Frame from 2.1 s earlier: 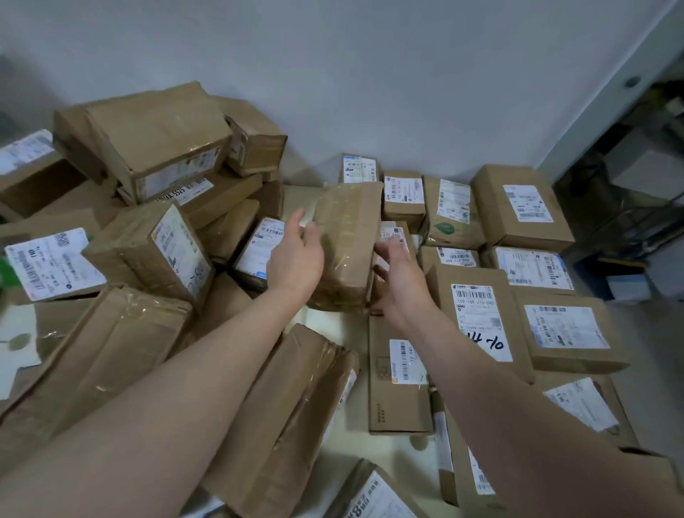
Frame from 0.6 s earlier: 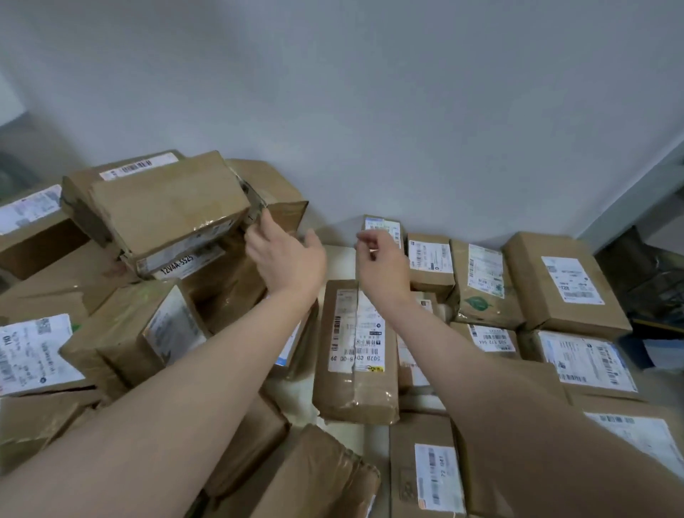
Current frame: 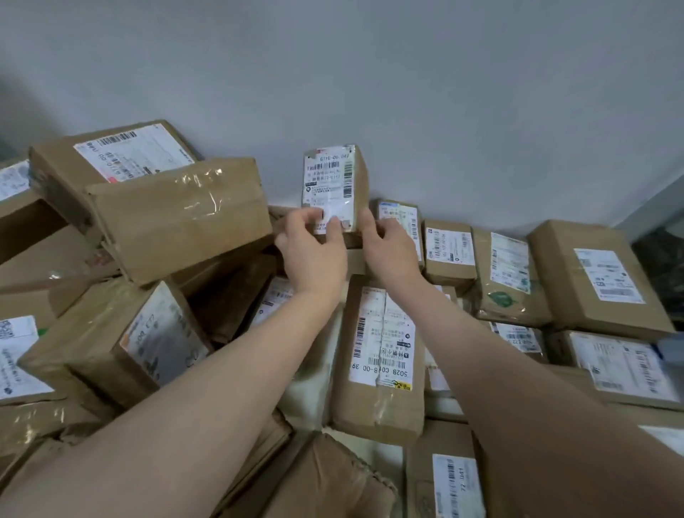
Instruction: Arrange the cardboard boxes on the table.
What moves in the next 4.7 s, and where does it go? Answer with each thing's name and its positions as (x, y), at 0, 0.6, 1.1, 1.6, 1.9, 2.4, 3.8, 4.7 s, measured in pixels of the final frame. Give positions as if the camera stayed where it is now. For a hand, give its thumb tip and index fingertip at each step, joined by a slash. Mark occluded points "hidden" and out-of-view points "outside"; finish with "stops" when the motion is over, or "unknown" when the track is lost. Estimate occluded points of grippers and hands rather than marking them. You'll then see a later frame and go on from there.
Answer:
small narrow box with label marked 1: (335, 190) (363, 227) (376, 217) (361, 229) stops
medium brown box with red-edged label: (182, 219) (182, 219) (182, 219) (208, 251) (410, 220) (443, 411) stops
flat power adapter box with small 12V4A label: hidden (291, 238) (291, 238) (291, 238) (291, 238) (291, 238) (241, 216) (300, 208)
left hand: (328, 217)/(317, 209) (347, 257)/(358, 248) (354, 215)/(381, 182) (275, 204)/(245, 145) (368, 177)/(373, 122) (390, 239)/(382, 217) (245, 240)/(260, 213) (244, 166)/(246, 190)
right hand: (364, 208)/(362, 234) (363, 252)/(373, 250) (358, 243)/(351, 244) (289, 207)/(290, 221) (468, 181)/(473, 178) (469, 243)/(476, 273) (279, 238)/(281, 239) (317, 230)/(320, 196)

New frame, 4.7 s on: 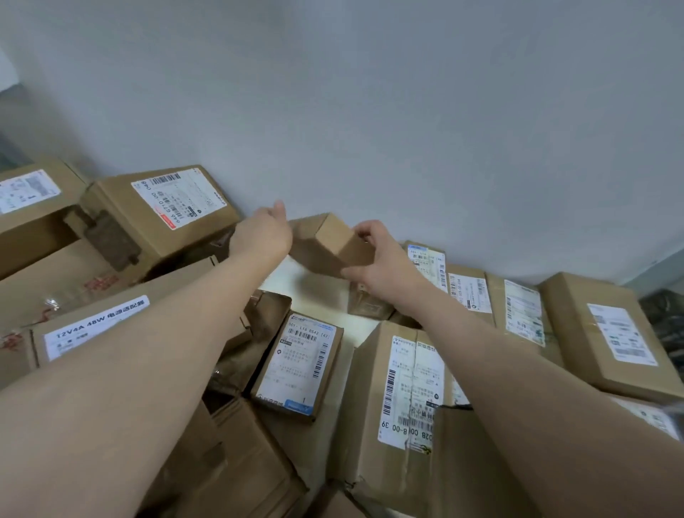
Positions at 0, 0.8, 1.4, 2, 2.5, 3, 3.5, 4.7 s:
flat power adapter box with small 12V4A label: (326, 246) (340, 257) (306, 279) (300, 272) stops
small box with blue-striped label: (298, 363) (298, 363) (298, 363) (314, 374) (324, 345) (324, 351) (326, 339) (326, 339)
left hand: (275, 201)/(271, 222) (316, 273)/(324, 269) (310, 263)/(304, 244) (306, 402)/(352, 305) (339, 374)/(362, 285) (366, 417)/(366, 312) outside outside
right hand: (344, 271)/(349, 236) (371, 235)/(398, 234) (344, 260)/(336, 249) (373, 323)/(399, 303) (366, 311)/(404, 282) (475, 374)/(491, 337) outside outside

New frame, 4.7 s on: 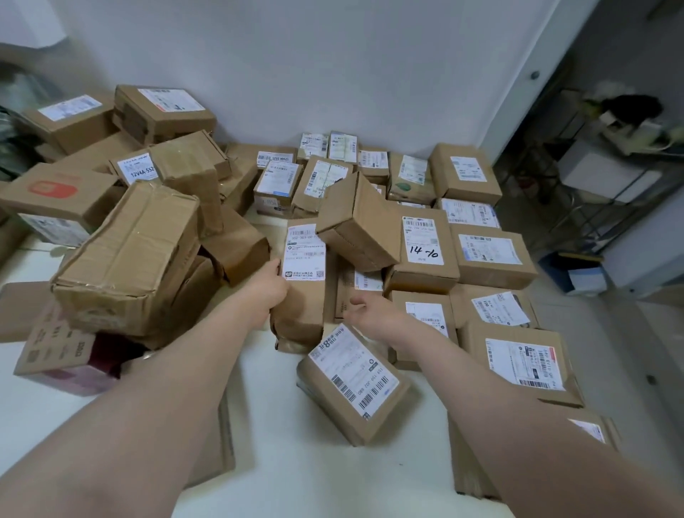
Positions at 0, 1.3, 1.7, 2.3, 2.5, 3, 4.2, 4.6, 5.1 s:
box with long label printed 8: (353, 381) (388, 414) (416, 423) stops
small box with QR label and side label: (422, 324) (422, 324) (439, 330) (413, 329) (398, 326) (404, 323) (411, 327) stops
taped box with blue print: (203, 427) (203, 427) (203, 427) (203, 427) (203, 427) (203, 427) (177, 411) (240, 399) (221, 421)
left hand: (287, 283)/(293, 264) (374, 387)/(358, 381) (479, 360)/(460, 317) (464, 353)/(461, 314) (447, 343)/(439, 310) (443, 326)/(426, 308) (226, 413)/(140, 411) (205, 436)/(228, 420) (190, 406)/(143, 369)
right hand: (344, 308)/(351, 294) (379, 419)/(413, 396) (515, 352)/(526, 337) (531, 318)/(529, 308) (518, 319)/(538, 316) (524, 311)/(542, 314) (260, 414)/(268, 404) (266, 381)/(265, 401) (265, 438)/(302, 415)

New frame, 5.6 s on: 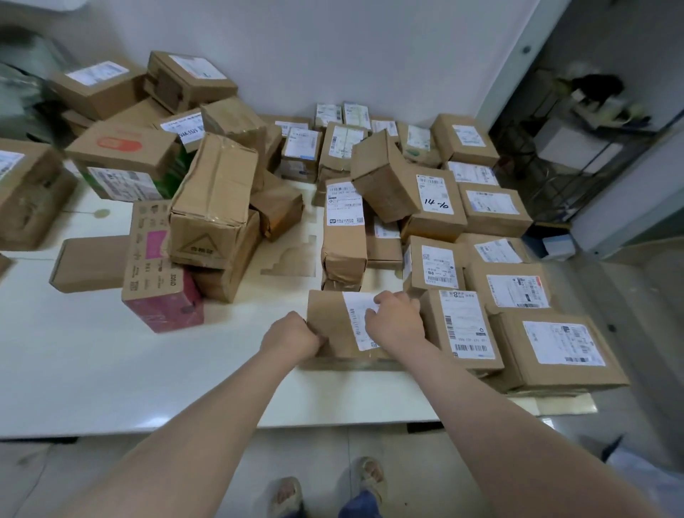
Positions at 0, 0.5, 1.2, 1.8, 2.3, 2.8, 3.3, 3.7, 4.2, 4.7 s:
medium brown box with red-edged label: (385, 176) (385, 176) (383, 180) (337, 98) (240, 100) (53, 186) (14, 317) outside stops
large worn box with triangle symbol: (214, 198) (214, 198) (214, 198) (214, 198) (214, 198) (214, 198) (214, 198) (214, 198) (229, 200) (302, 216)
left hand: (318, 335)/(301, 327) (283, 182)/(279, 138) (316, 160)/(315, 142) (294, 70)/(287, 85) (168, 27)/(169, 22) outside outside outside (167, 167)/(171, 143) (256, 200)/(255, 184)
right hand: (372, 307)/(379, 299) (368, 216)/(368, 201) (362, 174)/(377, 138) (362, 27)/(377, 58) (230, 65)/(264, 101) outside/(68, 129) outside (3, 262)/(15, 255) (213, 197)/(280, 180) (304, 196)/(343, 201)

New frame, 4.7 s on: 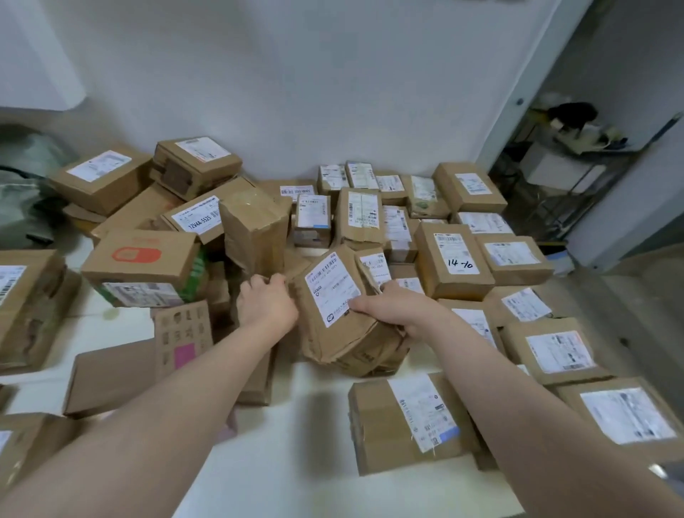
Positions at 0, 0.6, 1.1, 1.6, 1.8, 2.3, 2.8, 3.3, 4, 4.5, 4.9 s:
large worn box with triangle symbol: (337, 308) (309, 323) (300, 397) (291, 408) stops
taped box with handwritten 7780: (255, 230) (255, 230) (255, 230) (246, 221) (260, 231) (293, 242) (311, 258) (307, 290) (313, 294) stops
small box with orange tape: (274, 285) (274, 285) (274, 285) (274, 285) (274, 285) (274, 285) (261, 270) (250, 277) (257, 280) (261, 297) (256, 307)
left hand: (287, 296)/(281, 275) (256, 325)/(255, 289) (258, 304)/(265, 300) (233, 211)/(215, 182) (230, 183)/(225, 184) (240, 205)/(262, 225) (267, 296)/(279, 261) (259, 284)/(255, 262) (255, 272)/(242, 245) (250, 251)/(253, 233) (246, 264)/(232, 259)
right hand: (345, 298)/(379, 287) (307, 300)/(333, 304) (311, 374)/(321, 374) (299, 233)/(300, 241) (301, 222)/(281, 253) (303, 239)/(302, 240) (303, 269)/(335, 255) (322, 288)/(334, 280) (277, 266)/(290, 277) (267, 250)/(278, 259) (252, 301)/(271, 259)

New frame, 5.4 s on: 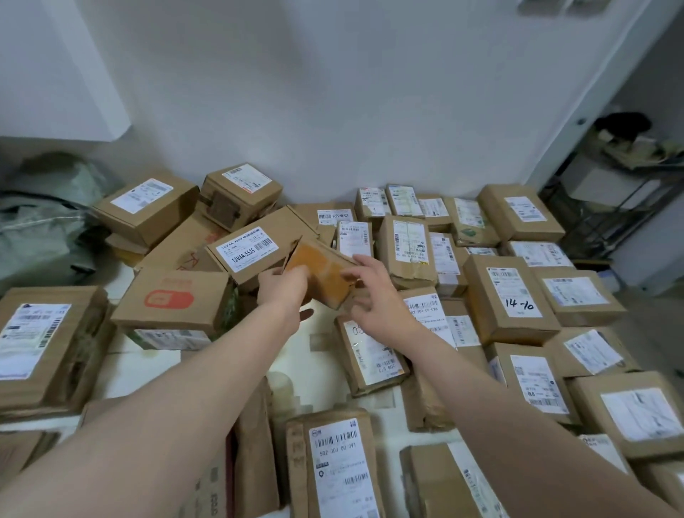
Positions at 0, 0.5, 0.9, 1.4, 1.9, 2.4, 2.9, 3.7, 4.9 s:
small box with orange tape: (321, 271) (317, 285) (335, 255) (351, 297) stops
flat power adapter box with large 12V4A label: (260, 246) (260, 246) (260, 246) (260, 246) (260, 246) (277, 239) (304, 273) (306, 373) (306, 373)
small tape-wrapped brown box: (312, 254) (312, 254) (312, 254) (312, 254) (312, 254) (312, 254) (308, 252) (301, 248) (299, 245)
left hand: (311, 268)/(299, 268) (310, 269)/(267, 261) (312, 268)/(299, 261) (331, 280)/(321, 277) (305, 255)/(293, 228) (289, 270)/(254, 208) (297, 222)/(284, 216) (267, 253)/(246, 235) (278, 266)/(247, 244)
right hand: (354, 308)/(339, 272) (358, 282)/(353, 268) (347, 247)/(364, 233) (364, 256)/(356, 252) (339, 260)/(340, 254) (311, 232)/(327, 236) (328, 234)/(331, 224) (298, 248)/(318, 230) (316, 257)/(315, 232)

